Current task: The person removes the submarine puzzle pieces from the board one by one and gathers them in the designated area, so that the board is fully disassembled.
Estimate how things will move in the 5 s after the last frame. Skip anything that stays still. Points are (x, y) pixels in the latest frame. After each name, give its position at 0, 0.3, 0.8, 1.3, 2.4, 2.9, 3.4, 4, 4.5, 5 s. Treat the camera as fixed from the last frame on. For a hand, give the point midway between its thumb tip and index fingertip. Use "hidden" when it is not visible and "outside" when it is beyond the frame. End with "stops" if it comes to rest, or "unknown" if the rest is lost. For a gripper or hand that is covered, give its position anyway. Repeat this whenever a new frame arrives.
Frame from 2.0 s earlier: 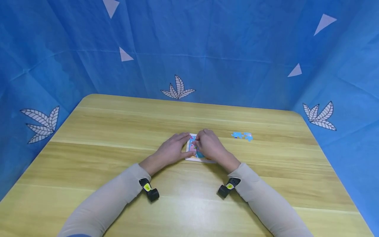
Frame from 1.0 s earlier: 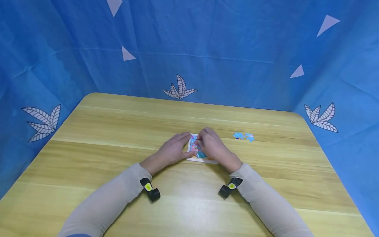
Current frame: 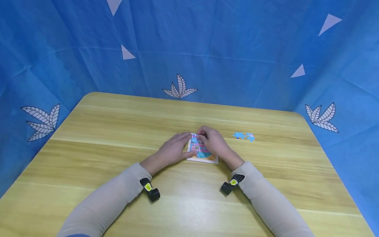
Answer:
blue and purple corner puzzle piece: (195, 138) (195, 136) (200, 133) (209, 129) (226, 126) (228, 133) stops
left hand: (195, 143) (195, 143) (196, 144) (199, 148) (200, 153) stops
right hand: (199, 135) (199, 133) (205, 129) (213, 126) (229, 122) (231, 128) (230, 129) (229, 130) (225, 129) (216, 138)

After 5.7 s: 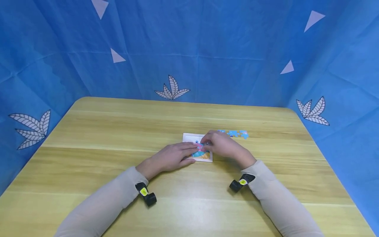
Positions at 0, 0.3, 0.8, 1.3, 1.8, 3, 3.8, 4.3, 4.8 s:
pink and blue edge puzzle piece: (206, 147) (206, 147) (204, 148) (205, 146) (204, 145) (217, 142) (233, 141) (243, 139) (248, 139)
right hand: (202, 147) (201, 146) (202, 144) (204, 144) (205, 143) (220, 139) (235, 137) (246, 134) (251, 136)

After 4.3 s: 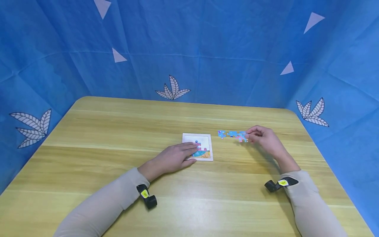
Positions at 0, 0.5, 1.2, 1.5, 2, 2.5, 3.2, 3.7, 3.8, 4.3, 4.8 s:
right hand: (246, 134) (251, 136) (249, 140) (249, 140) (249, 143) (249, 143) (248, 142) (243, 139) (239, 139) (218, 137) (203, 139)

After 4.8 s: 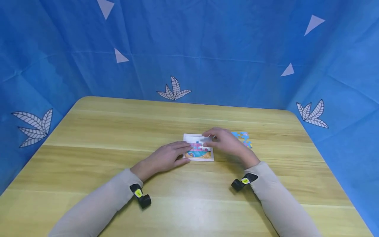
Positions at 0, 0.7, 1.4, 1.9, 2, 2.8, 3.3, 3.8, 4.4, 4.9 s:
mostly pink puzzle piece: (198, 146) (198, 146) (197, 146) (197, 146) (197, 145) (198, 145) (199, 144) (208, 142) (225, 143) (234, 140)
right hand: (204, 140) (198, 143) (198, 144) (198, 143) (198, 142) (198, 143) (199, 141) (208, 136) (226, 138) (235, 134)

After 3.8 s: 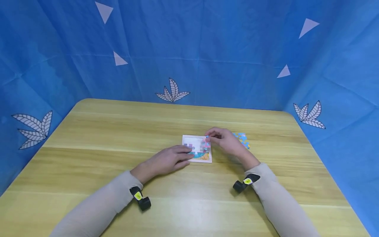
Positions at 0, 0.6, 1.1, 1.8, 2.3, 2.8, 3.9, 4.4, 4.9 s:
mostly pink puzzle piece: (206, 143) (222, 144) (232, 141) (234, 145) (234, 146) (234, 145) hidden (234, 144) (234, 144)
right hand: (206, 137) (224, 139) (233, 135) (233, 139) (233, 139) (234, 138) (213, 140) (198, 142) (191, 145)

